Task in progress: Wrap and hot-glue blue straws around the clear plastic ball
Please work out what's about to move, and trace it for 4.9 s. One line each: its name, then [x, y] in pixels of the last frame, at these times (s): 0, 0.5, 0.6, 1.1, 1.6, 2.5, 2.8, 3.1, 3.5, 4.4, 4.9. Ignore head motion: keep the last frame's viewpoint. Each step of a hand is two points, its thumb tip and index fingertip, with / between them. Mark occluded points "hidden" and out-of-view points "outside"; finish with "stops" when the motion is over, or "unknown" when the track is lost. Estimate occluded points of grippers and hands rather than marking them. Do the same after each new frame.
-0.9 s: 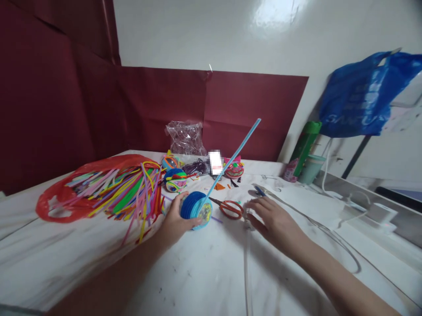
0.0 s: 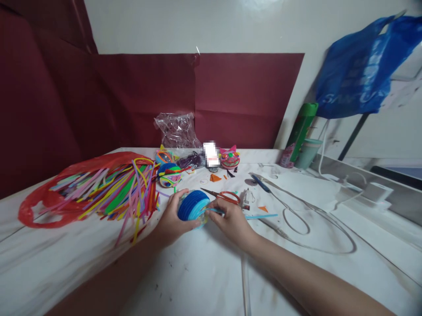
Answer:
light blue straw: [243, 216] [245, 216] [245, 216] [244, 217] [245, 217] [245, 219] [246, 219] [245, 219] [246, 225] stops
left hand: [200, 220]/[188, 191] [199, 221]/[189, 192] [198, 222]/[189, 191] [198, 217]/[188, 193] stops

